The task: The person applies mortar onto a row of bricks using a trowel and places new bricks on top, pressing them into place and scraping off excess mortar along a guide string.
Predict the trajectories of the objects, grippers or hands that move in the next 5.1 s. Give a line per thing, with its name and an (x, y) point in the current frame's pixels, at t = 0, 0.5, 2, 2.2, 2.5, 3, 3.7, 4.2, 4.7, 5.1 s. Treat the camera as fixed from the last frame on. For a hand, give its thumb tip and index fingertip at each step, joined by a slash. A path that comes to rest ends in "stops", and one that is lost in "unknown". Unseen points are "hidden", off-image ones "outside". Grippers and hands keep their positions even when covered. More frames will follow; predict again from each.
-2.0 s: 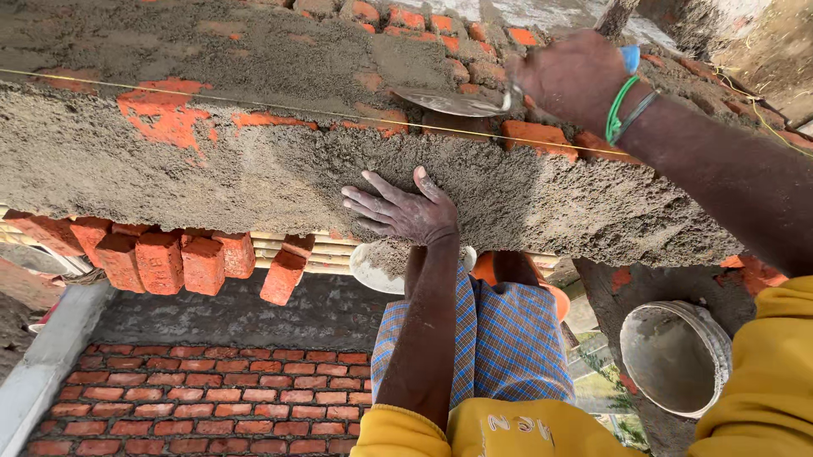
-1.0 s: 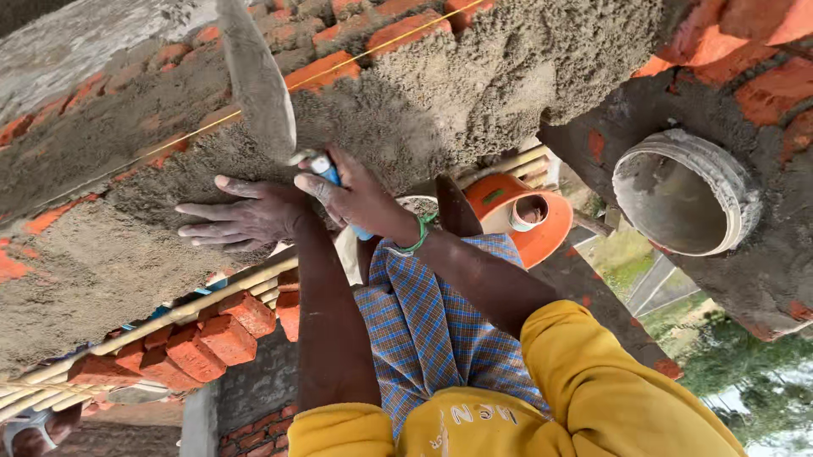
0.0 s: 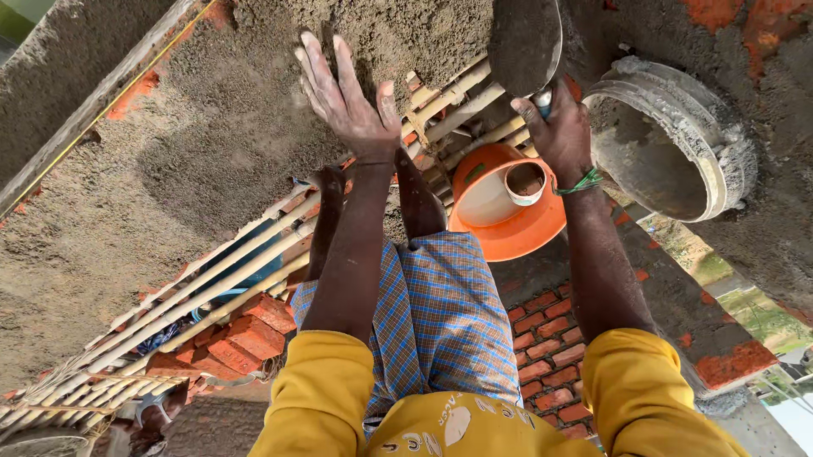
steel trowel with blue handle: (526, 48) (489, 73) hidden (80, 138) (103, 154) (118, 137) (245, 91) (288, 56) (540, 23) (543, 47)
left hand: (381, 87)/(333, 46) (463, 31)/outside (95, 268)/(100, 290) (97, 264)/(102, 287) (99, 262)/(102, 285) (99, 264)/(105, 285) (87, 248)/(94, 272) (122, 235)/(97, 234) (403, 69)/(376, 32) (457, 29)/outside
right hand: (515, 108)/(537, 93) (455, 139)/(460, 138) unknown

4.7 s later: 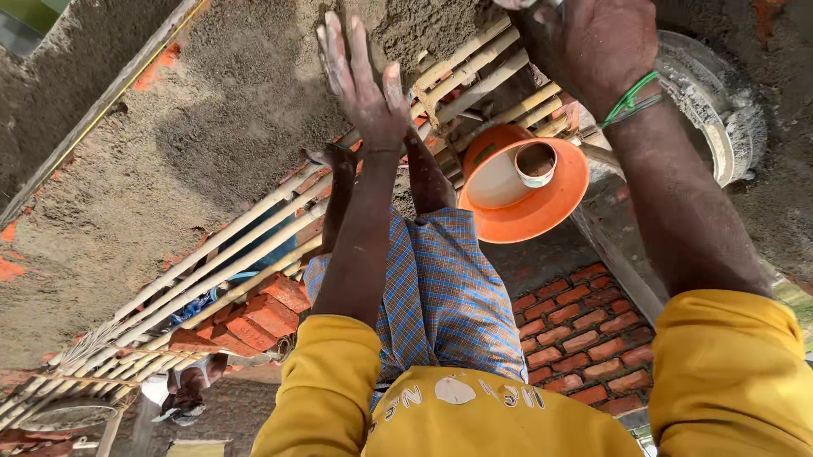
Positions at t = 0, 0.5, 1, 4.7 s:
steel trowel with blue handle: (540, 10) (545, 35) (493, 57) (101, 153)
left hand: (383, 65)/(351, 23) (443, 18)/outside (407, 79)/(369, 33) (127, 254)/(134, 268)
right hand: (550, 12)/outside (518, 96)/(526, 96) (449, 122)/(450, 106) (99, 94)/(81, 89)

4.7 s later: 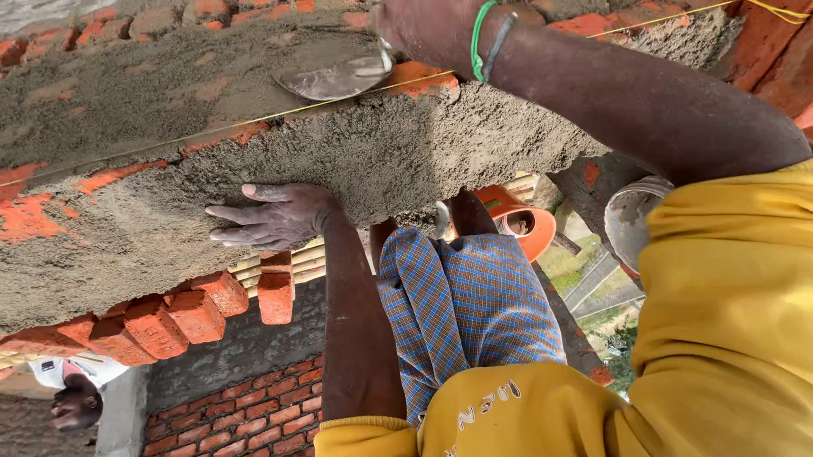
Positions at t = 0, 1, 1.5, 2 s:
steel trowel with blue handle: (346, 74) (608, 128) (596, 86) (615, 28)
left hand: (242, 192)/(210, 212) (201, 145)/(154, 154) (323, 205)/(284, 205) (391, 250)/(367, 250)
right hand: (440, 38)/(417, 17) (603, 141)/(596, 131) (593, 105)/(629, 87) (598, 83)/(610, 85)

